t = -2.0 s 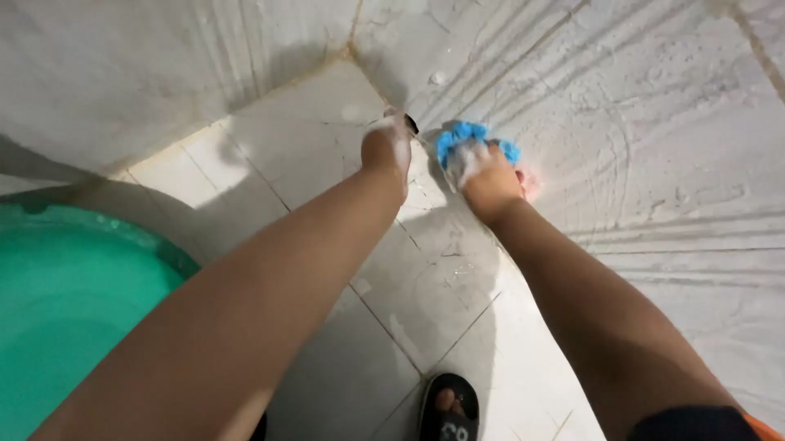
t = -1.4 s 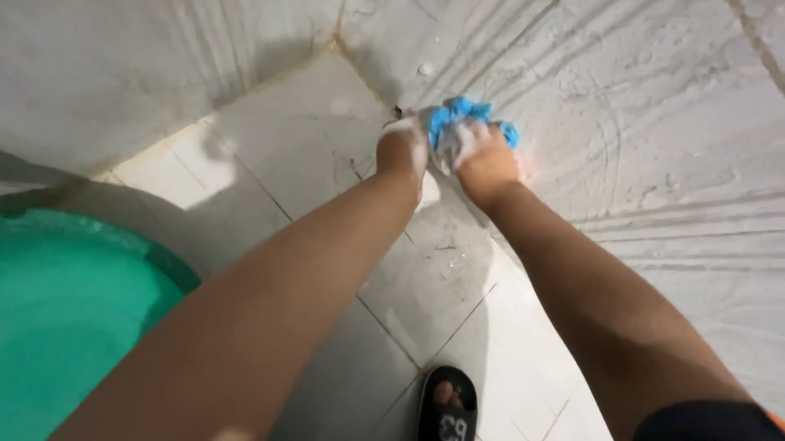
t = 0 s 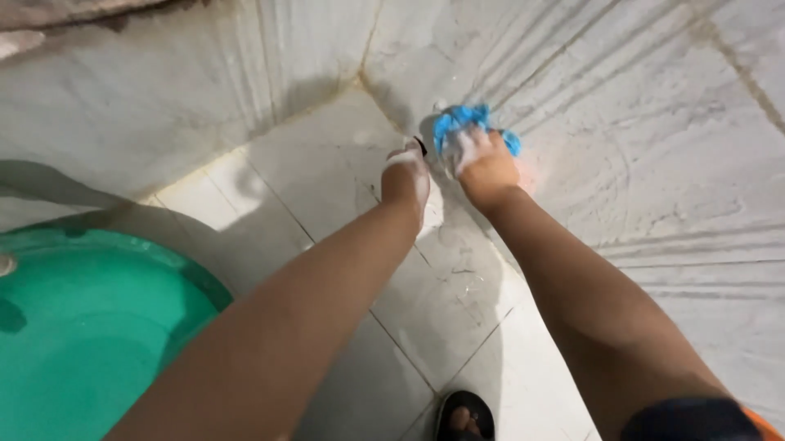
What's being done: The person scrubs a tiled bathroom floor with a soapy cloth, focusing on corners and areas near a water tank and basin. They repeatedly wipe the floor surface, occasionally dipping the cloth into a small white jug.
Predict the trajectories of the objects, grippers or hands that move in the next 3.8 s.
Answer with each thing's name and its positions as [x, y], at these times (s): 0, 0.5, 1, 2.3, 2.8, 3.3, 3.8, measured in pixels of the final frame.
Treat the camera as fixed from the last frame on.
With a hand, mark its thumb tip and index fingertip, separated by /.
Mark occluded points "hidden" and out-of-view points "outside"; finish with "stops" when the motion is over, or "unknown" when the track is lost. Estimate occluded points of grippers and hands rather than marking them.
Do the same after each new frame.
soapy blue, pink and white cloth: [473, 137] [513, 237] [496, 230] [455, 132] [483, 133] [593, 98] [572, 120]
left hand: [407, 137]/[417, 160] [417, 134]/[418, 153] [382, 123]/[397, 143] [475, 127]/[448, 141] [495, 133]/[494, 135] [568, 95]/[565, 76] [549, 131]/[531, 120]
right hand: [465, 161]/[461, 160] [503, 253]/[508, 246] [479, 233]/[481, 214] [701, 180]/[696, 145] [713, 173]/[700, 159] [720, 169]/[697, 155] [715, 174]/[696, 159]

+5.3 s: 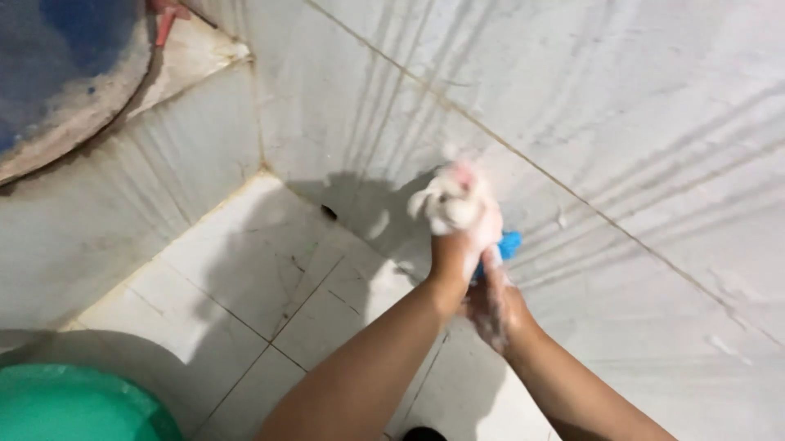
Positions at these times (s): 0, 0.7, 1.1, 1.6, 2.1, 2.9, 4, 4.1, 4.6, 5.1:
soapy blue, pink and white cloth: [469, 218] [588, 211] [472, 267] [498, 204] [526, 254] [489, 239] [413, 253] [431, 281] [432, 192] [471, 301]
left hand: [469, 246]/[466, 230] [433, 278]/[440, 263] [366, 269]/[371, 268] [364, 260]/[365, 265] [332, 266]/[337, 277] [328, 255]/[331, 260] [298, 245]/[303, 250] [293, 244]/[297, 248] [326, 229]/[329, 235] [334, 216]/[345, 220]
right hand: [487, 236]/[476, 239] [527, 192]/[570, 201] [443, 286]/[448, 279] [462, 213]/[468, 194] [486, 259]/[492, 253] [455, 257]/[445, 238] [389, 266]/[392, 247] [407, 294]/[411, 276] [410, 213]/[396, 201] [446, 310]/[453, 299]

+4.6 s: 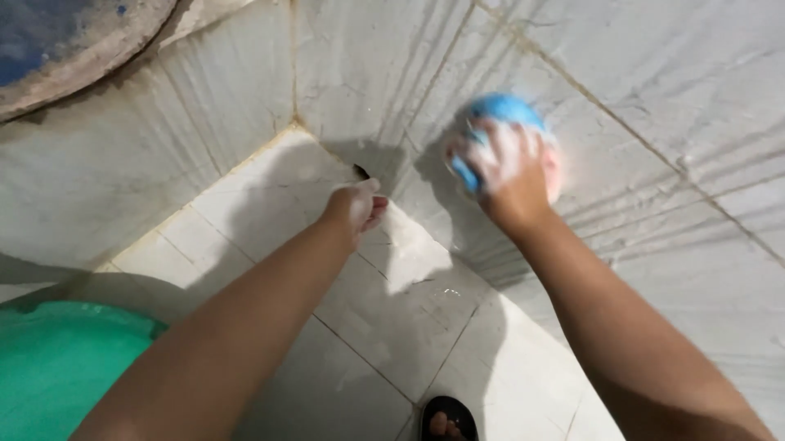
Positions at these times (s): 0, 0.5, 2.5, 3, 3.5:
soapy blue, pink and white cloth: [503, 145] [528, 269] [445, 162] [497, 252] [458, 236]
left hand: [373, 184]/[375, 191] [380, 170]/[392, 175] [375, 217]/[389, 207] [377, 183]/[368, 200] [365, 173]/[374, 197]
right hand: [474, 169]/[459, 155] [498, 277]/[506, 265] [427, 191]/[427, 180] [478, 275]/[477, 260] [443, 235]/[447, 243]

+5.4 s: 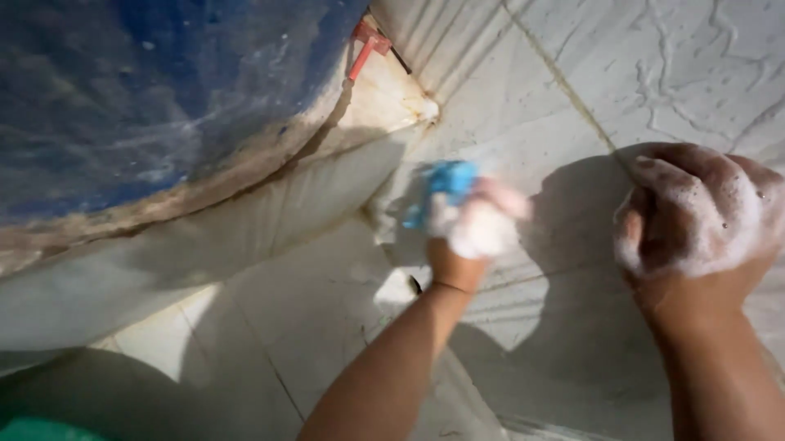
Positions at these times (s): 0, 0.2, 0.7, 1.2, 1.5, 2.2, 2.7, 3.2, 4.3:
soapy blue, pink and white cloth: [466, 206] [400, 244] [514, 229] [491, 261] [719, 376] outside outside outside outside
left hand: [453, 201]/[499, 193] [405, 226]/[394, 220] [543, 231]/[522, 197] [515, 244]/[506, 240] [746, 367]/[727, 384] outside outside outside outside
right hand: [646, 192]/[634, 170] [632, 194]/[634, 176] [660, 198]/[651, 182] [602, 247]/[621, 226] [722, 426]/[723, 343] outside outside outside outside

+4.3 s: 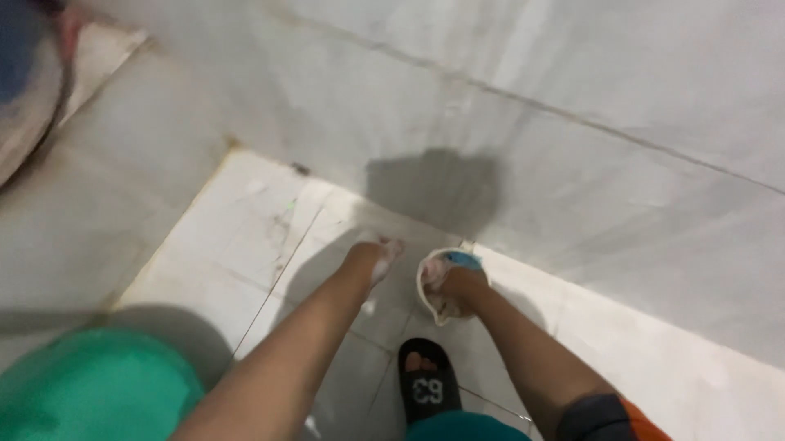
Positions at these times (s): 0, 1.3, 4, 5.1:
soapy blue, pink and white cloth: [448, 272] [279, 277] [378, 70] [431, 154]
small white jug: [451, 287] [325, 297] [307, 330] [307, 330]
left hand: [396, 248]/[389, 248] [319, 326]/[329, 327] [296, 202]/[291, 201] [254, 199]/[254, 199]
right hand: [422, 295]/[443, 292] [258, 263]/[288, 236] [384, 146]/[345, 88] [439, 176]/[411, 175]

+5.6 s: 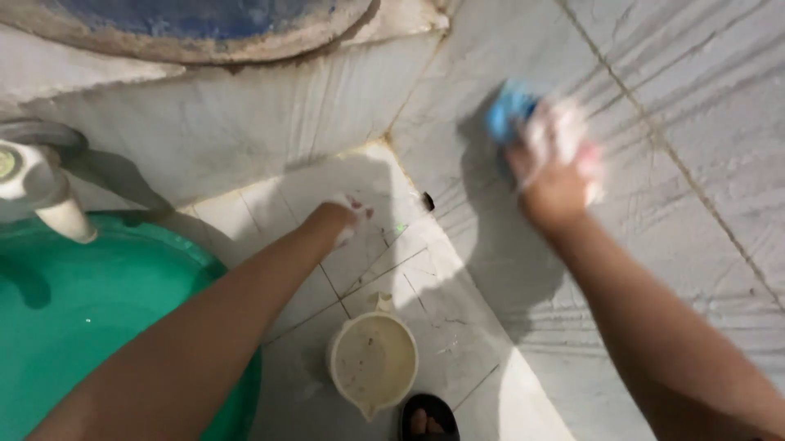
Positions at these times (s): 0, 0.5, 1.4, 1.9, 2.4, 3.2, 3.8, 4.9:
soapy blue, pink and white cloth: [542, 138] [584, 345] [563, 363] [551, 372] [493, 266] [491, 265] [427, 15] [387, 73]
left hand: [374, 207]/[362, 208] [428, 250]/[416, 245] [462, 272]/[451, 271] [460, 268]/[449, 269] [433, 261]/[427, 261] [376, 199]/[366, 199] [299, 174]/[301, 177] [287, 181]/[290, 184]
right hand: [517, 162]/[525, 130] [544, 344]/[545, 321] [553, 374]/[537, 361] [552, 381]/[525, 371] [497, 288]/[484, 275] [492, 285]/[489, 256] [434, 43]/[443, 5] [390, 59]/[414, 46]

